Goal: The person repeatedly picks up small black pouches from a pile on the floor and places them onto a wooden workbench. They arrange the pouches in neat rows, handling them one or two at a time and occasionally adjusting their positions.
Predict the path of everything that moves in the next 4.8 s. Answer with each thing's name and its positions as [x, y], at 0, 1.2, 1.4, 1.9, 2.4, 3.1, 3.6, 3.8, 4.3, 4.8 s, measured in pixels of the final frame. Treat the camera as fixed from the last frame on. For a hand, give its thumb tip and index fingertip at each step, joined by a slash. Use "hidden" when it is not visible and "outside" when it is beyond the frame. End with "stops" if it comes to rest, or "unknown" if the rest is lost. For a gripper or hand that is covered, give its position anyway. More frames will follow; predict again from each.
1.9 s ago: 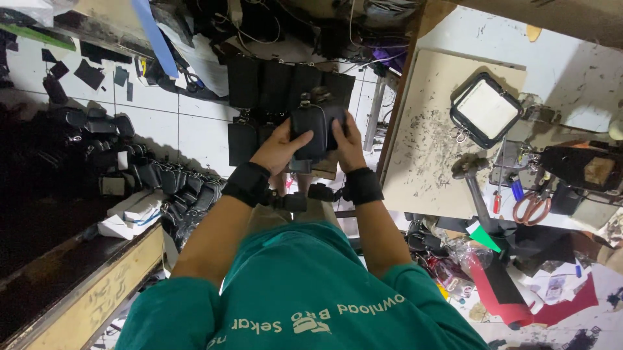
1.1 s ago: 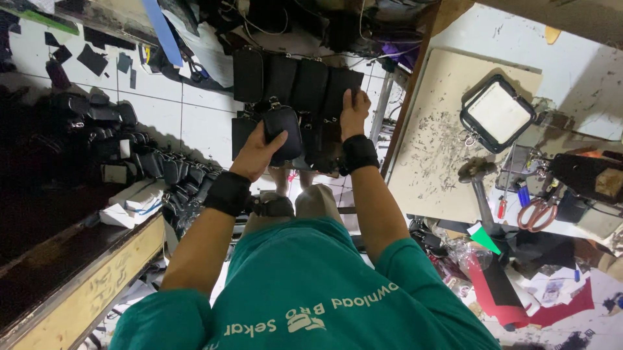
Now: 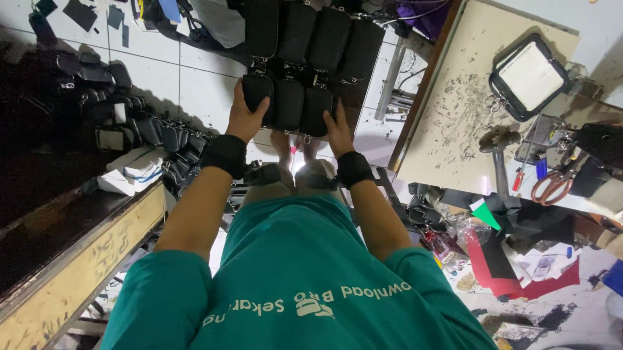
black zip pouch: [316, 111] [323, 107] [323, 109] [323, 104] [328, 104] [333, 101] stops
left hand: [268, 97]/[241, 77] [276, 98]/[255, 80] [278, 99]/[257, 84] [283, 96]/[260, 82] [287, 95]/[261, 82] [243, 127]/[234, 122] [255, 146]/[247, 142] [253, 155]/[245, 151] [264, 212]/[260, 208] [297, 244]/[296, 243]
right hand: [324, 110]/[339, 97] [320, 104]/[338, 97] [326, 105]/[339, 99] [327, 107]/[338, 100] [332, 106]/[341, 98] [344, 124]/[344, 130] [336, 137]/[337, 141] [331, 145]/[333, 147] [316, 195]/[318, 195] [305, 229]/[306, 221]

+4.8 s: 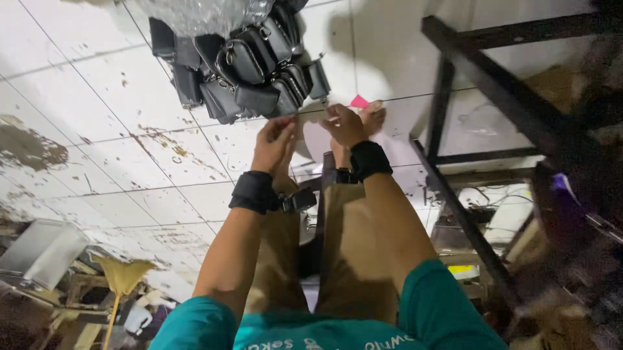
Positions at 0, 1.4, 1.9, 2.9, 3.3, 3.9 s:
stack of black pouches: [292, 86] [275, 95] [330, 112] outside outside outside
black zip pouch: [257, 99] [249, 115] [277, 112] outside outside outside
black zip pouch: hidden hidden [296, 108] outside outside outside
left hand: [292, 123]/[289, 117] [264, 111]/[248, 116] [302, 126]/[284, 94] outside outside outside
right hand: [318, 120]/[326, 111] [268, 110]/[289, 83] [320, 122]/[329, 83] outside outside outside

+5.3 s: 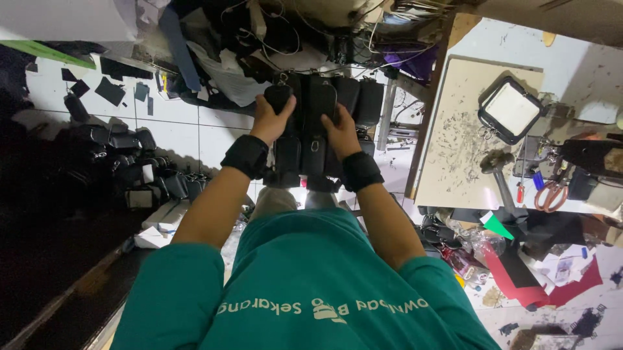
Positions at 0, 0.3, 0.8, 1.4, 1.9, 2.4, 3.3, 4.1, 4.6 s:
black zip pouch: [278, 100] [285, 100] [289, 106] [387, 5] stops
black zip pouch: [322, 105] [323, 106] [319, 110] [433, 11] stops
left hand: [295, 98]/[261, 98] [282, 100]/[269, 93] [289, 108]/[278, 95] [249, 137]/[245, 126] [229, 216]/[228, 210] [275, 271]/[274, 271] [257, 237]/[256, 239] [254, 234]/[253, 241] [256, 243]/[254, 245]
right hand: [320, 116]/[326, 102] [326, 111]/[332, 98] [329, 118]/[337, 107] [326, 134]/[331, 128] [300, 193]/[299, 192] [291, 237]/[292, 230] [259, 229]/[257, 216] [257, 225]/[246, 205] [262, 226]/[257, 210]

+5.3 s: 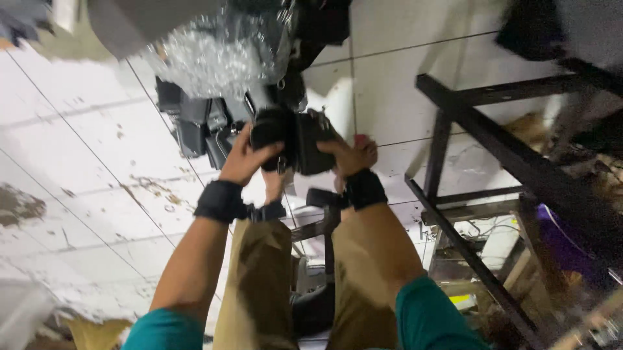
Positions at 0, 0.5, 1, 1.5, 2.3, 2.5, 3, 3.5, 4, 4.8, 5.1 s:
black zip pouch: [315, 142] hidden outside outside outside outside outside outside outside stops
pair of black pouches: [321, 136] hidden outside outside outside stops
black zip pouch: [271, 132] outside outside outside outside outside outside outside outside outside outside
black zip pouch: [279, 148] outside outside outside outside outside outside outside outside outside outside
left hand: [289, 146]/[275, 125] outside outside outside outside outside outside outside outside outside outside
right hand: [320, 149]/[338, 132] outside outside outside outside outside outside outside outside outside outside

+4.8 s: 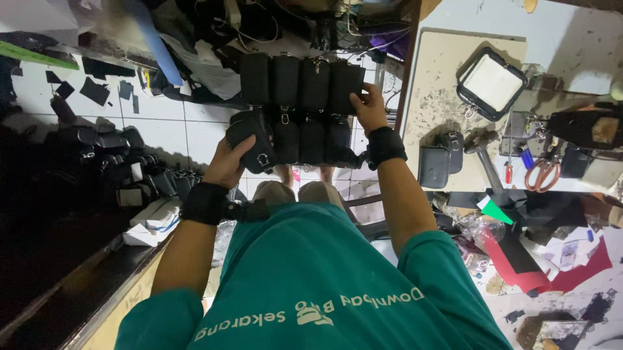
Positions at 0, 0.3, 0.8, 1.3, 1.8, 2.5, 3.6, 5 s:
black zip pouch: [347, 88] [342, 88] [342, 73] [342, 73] [342, 73] [342, 73] hidden hidden
black zip pouch: [246, 138] [235, 145] [262, 133] [257, 134] [267, 134] [262, 134] hidden hidden
black zip pouch: [261, 150] [252, 154] [271, 150] [300, 131] [297, 133] [292, 133] hidden hidden
bunch of black pouches: hidden hidden hidden hidden hidden hidden [298, 292] [283, 249]
bunch of black pouches: hidden hidden hidden hidden hidden hidden [316, 223] [307, 202]
left hand: [261, 137]/[255, 123] [245, 142]/[241, 133] [277, 129]/[263, 129] [251, 123]/[252, 128] [261, 124]/[251, 116] [252, 127]/[238, 116] [318, 269]/[317, 268] [290, 237]/[281, 250]
right hand: [351, 93]/[357, 83] [348, 90]/[357, 84] [279, 156]/[281, 137] [305, 142]/[313, 132] [300, 144]/[310, 137] [303, 143]/[312, 135] [354, 207]/[358, 203] [316, 202]/[315, 194]

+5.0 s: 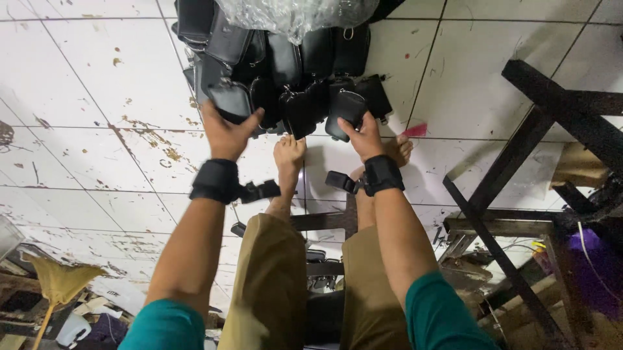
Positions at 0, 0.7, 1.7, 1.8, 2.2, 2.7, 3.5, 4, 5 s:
bunch of black pouches: [234, 101] [229, 62] [260, 145] [266, 155] [281, 152] [274, 162] [290, 167] [294, 152] [313, 179]
bunch of black pouches: [348, 113] [348, 91] [344, 113] [343, 116] [317, 122] [315, 130] [342, 148] [337, 146] [368, 178]
left hand: [265, 107]/[225, 95] [254, 68]/[205, 47] [280, 155]/[246, 140] [290, 163]/[251, 143] [304, 152]/[262, 137] [294, 160]/[268, 147] [307, 175]/[288, 162] [313, 157]/[294, 141] [323, 190]/[316, 165]
right hand: [339, 117]/[348, 107] [352, 103]/[375, 83] [330, 123]/[350, 102] [327, 127]/[339, 110] [313, 136]/[317, 114] [307, 136]/[311, 117] [338, 143]/[342, 140] [326, 143]/[329, 141] [366, 173]/[360, 170]

